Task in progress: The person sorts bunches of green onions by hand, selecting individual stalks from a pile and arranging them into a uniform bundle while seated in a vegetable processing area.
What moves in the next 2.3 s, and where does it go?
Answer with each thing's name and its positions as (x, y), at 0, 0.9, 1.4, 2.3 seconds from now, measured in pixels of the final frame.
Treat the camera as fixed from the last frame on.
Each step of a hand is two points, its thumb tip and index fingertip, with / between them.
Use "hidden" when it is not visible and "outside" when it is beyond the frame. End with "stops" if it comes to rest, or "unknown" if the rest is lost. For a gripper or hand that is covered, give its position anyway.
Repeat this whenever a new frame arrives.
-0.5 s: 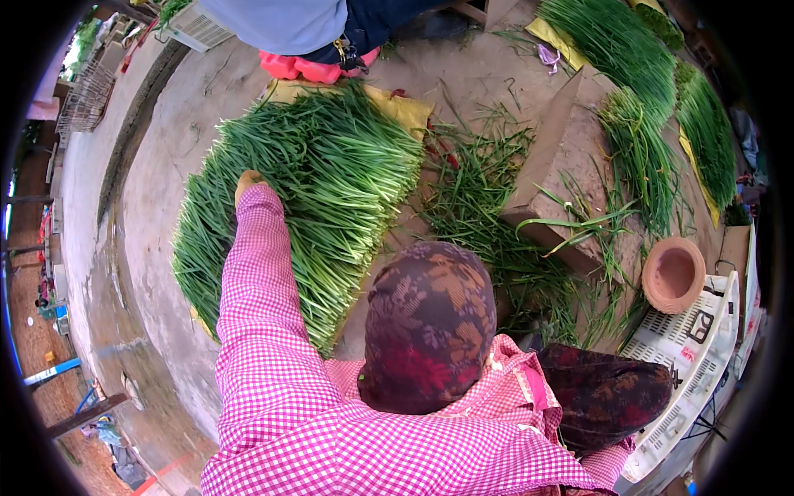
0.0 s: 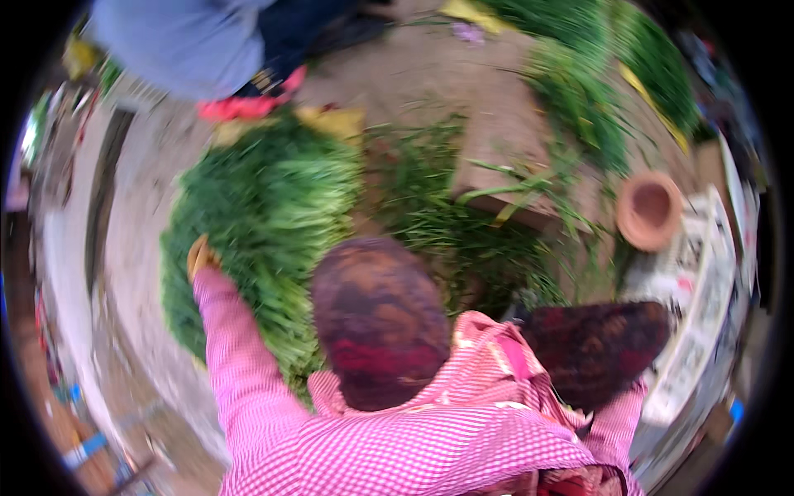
white plastic basket with green onions: (689, 304) (694, 330) (678, 297) (674, 287)
left hand: (203, 244)/(202, 235) (285, 164)/(282, 149) (156, 292)/(136, 260) (473, 336)/(501, 268)
right hand: (605, 327)/(608, 314) (666, 331)/(680, 326) (642, 227)/(649, 231) (704, 96)/(707, 97)

